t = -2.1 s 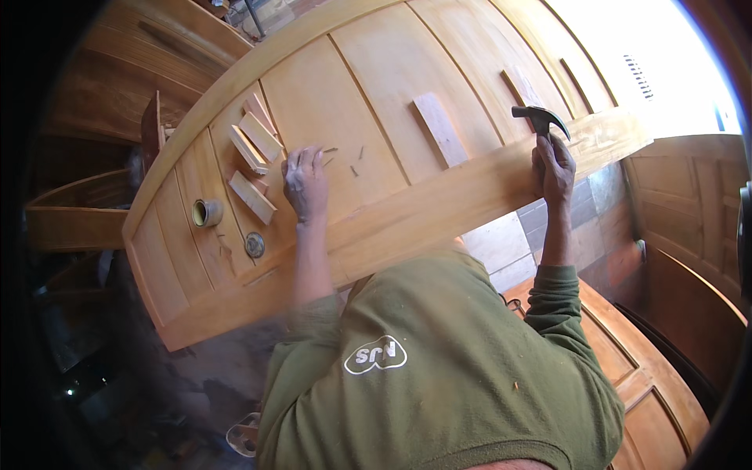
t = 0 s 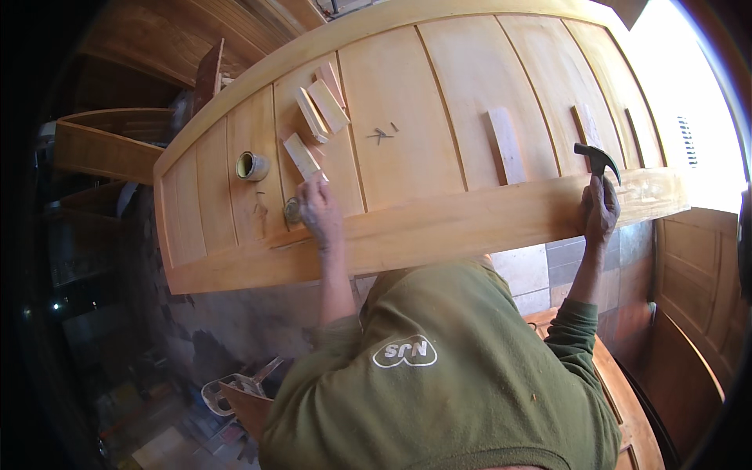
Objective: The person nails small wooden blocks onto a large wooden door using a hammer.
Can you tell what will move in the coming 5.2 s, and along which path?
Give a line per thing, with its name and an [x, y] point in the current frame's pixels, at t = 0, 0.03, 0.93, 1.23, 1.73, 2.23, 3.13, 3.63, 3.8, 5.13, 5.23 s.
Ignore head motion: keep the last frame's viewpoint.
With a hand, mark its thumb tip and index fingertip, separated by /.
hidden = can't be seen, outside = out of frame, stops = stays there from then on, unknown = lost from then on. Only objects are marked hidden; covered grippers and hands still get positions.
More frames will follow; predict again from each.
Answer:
long pale wooden block: [310, 115] [310, 115] [310, 115] hidden hidden hidden hidden [387, 145] [409, 161] [400, 145] [403, 148]
yellowish wooden block: [329, 106] [329, 106] [315, 97] [304, 104] [309, 101] [322, 94] [308, 109] [311, 118] stops
left hand: [328, 181]/[325, 173] [318, 181]/[315, 174] [334, 117]/[323, 104] [295, 118]/[291, 115] [309, 122]/[300, 116] [346, 110]/[327, 95] [323, 123]/[300, 120] [359, 153]/[364, 130] [382, 149]/[406, 138] [420, 153]/[403, 138] [414, 156]/[395, 141]

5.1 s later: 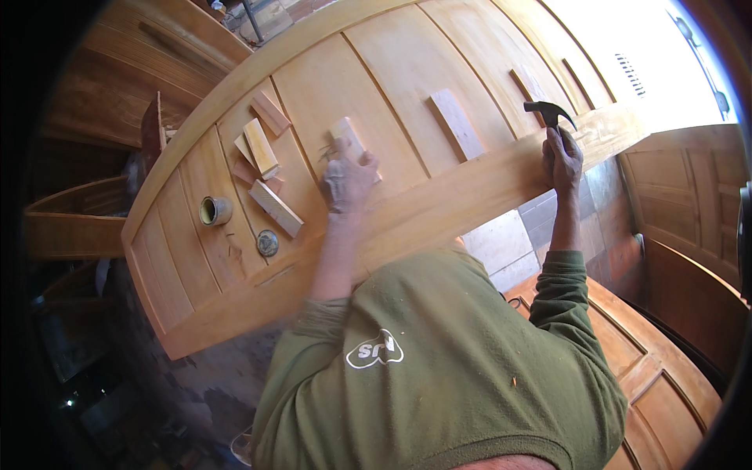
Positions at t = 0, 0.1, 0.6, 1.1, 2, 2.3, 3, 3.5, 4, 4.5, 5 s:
long pale wooden block: [354, 150] [357, 153] [375, 168] [380, 169] [381, 173] [372, 165] [378, 156] [380, 170] [375, 172] [372, 164] [372, 164]
left hand: [375, 154]/[355, 144] [370, 158]/[348, 148] [371, 144]/[356, 129] [376, 147]/[361, 127] [367, 143]/[361, 127] [352, 160]/[338, 147] [370, 144]/[376, 123] [381, 148]/[369, 125] [376, 148]/[364, 127] [343, 145]/[324, 130] [333, 143]/[328, 123]

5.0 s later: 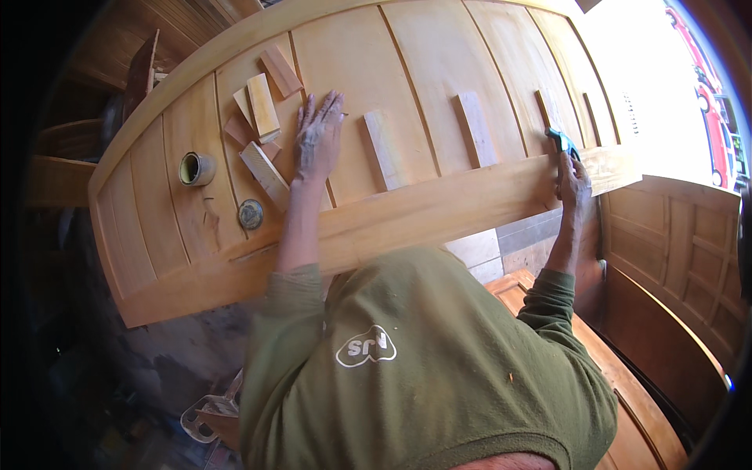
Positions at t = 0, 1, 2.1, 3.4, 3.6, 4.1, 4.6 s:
left hand: [341, 118]/[340, 96] [370, 152]/[360, 133] [379, 147]/[365, 114] [356, 143]/[339, 119] [321, 119]/[319, 111] [312, 103]/[309, 99] [319, 109]/[315, 105]
right hand: [563, 154]/[561, 160] [401, 170]/[409, 155] [405, 167]/[410, 154] [451, 157]/[459, 139] [538, 158]/[553, 148] [554, 171]/[568, 165] [555, 166]/[562, 171]

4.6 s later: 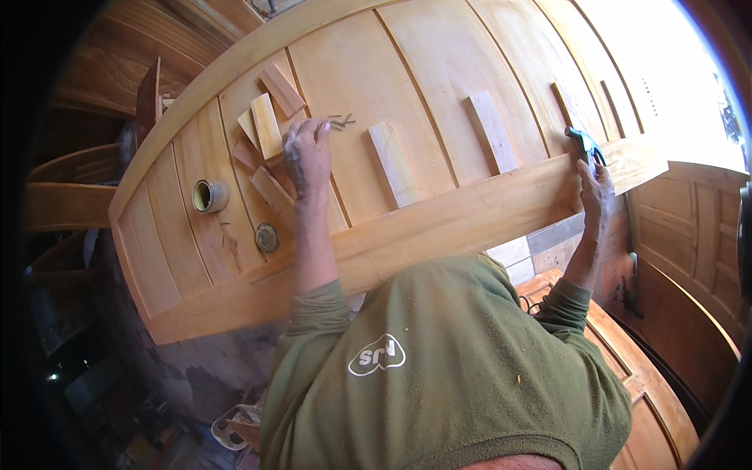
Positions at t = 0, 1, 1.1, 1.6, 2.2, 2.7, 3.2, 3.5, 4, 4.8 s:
claw hammer: [585, 146] [579, 138] [580, 139] [607, 182] [519, 219] [502, 214] [451, 194] [443, 175] [429, 182] [452, 185]
small nail: hidden [349, 111] [344, 115] [377, 164] [393, 168] [396, 169] [399, 171] stops
left hand: [326, 125]/[322, 121] [345, 113]/[344, 111] [340, 111]/[340, 108] [372, 161]/[369, 158] [391, 167]/[388, 163] [392, 167]/[389, 162] [397, 173]/[394, 168] [397, 175]/[393, 169] [397, 176]/[393, 170] [390, 128]/[386, 117]
right hand: [580, 164]/[587, 168] [570, 161]/[573, 160] [570, 162]/[573, 160] [576, 194]/[581, 189] [497, 234]/[502, 222] [479, 235]/[488, 206] [447, 219]/[455, 187] [439, 204]/[451, 176] [423, 203]/[435, 188] [456, 216]/[461, 194]

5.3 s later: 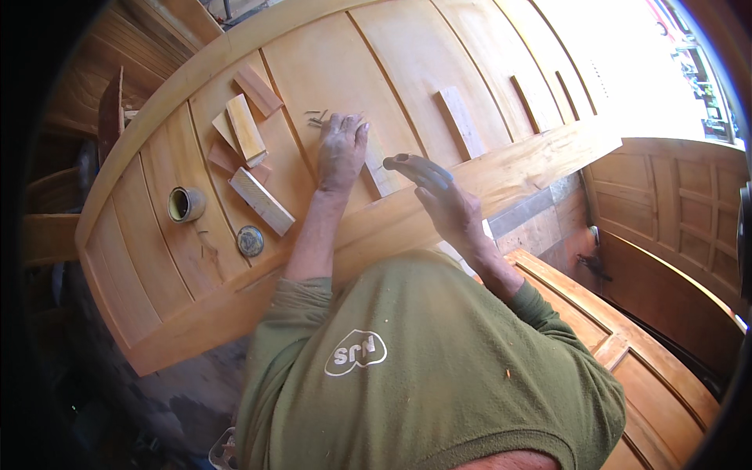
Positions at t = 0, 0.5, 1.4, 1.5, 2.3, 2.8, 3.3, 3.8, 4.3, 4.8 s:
claw hammer: [419, 170] [411, 162] [442, 179] [427, 180] [399, 168] [407, 174] [479, 127] [478, 129] [487, 128] [494, 129]
left hand: [365, 128]/[361, 118] [369, 126]/[364, 118] [367, 126]/[363, 118] [369, 126]/[365, 117] [370, 126]/[363, 119] [366, 127]/[363, 119] [363, 124]/[354, 111] [302, 225]/[280, 211] [220, 222]/[198, 233] [204, 244]/[202, 244]
right hand: [417, 193]/[427, 169] [410, 185]/[421, 162] [409, 189]/[421, 169] [408, 193]/[419, 173] [401, 191]/[410, 176] [402, 191]/[411, 171] [472, 145]/[472, 149] [472, 151]/[473, 154] [480, 146]/[483, 154] [486, 147]/[489, 159]

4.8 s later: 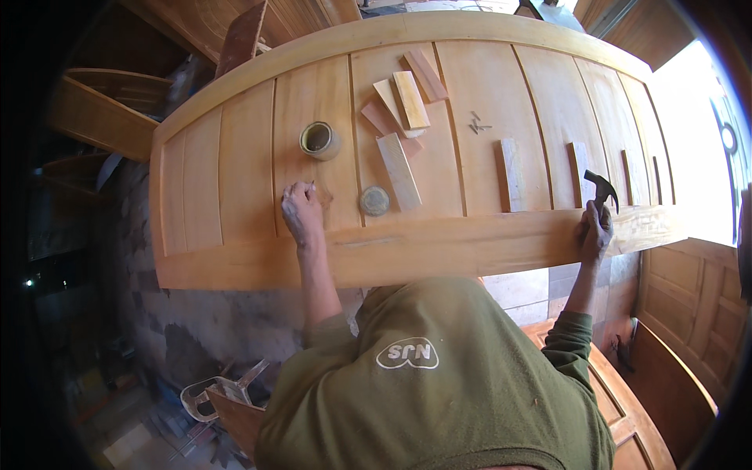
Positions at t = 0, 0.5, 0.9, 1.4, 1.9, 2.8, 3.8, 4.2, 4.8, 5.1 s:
small open tin can: [320, 141] [320, 141] [320, 141] [320, 141] [320, 141] [320, 141] [320, 141] [320, 141] [324, 121] [302, 80]
bunch of small nails: [477, 122] [477, 122] [477, 122] [477, 122] [480, 121] [459, 119] [469, 135] hidden hidden hidden
left hand: [310, 188]/[308, 188] [303, 180]/[300, 179] [314, 192]/[312, 192] [305, 127]/[304, 121] [457, 125]/[483, 123] [459, 128]/[459, 119] [489, 154]/[481, 146] [454, 149]/[446, 146] [340, 130]/[318, 98] [336, 90]/[315, 65]

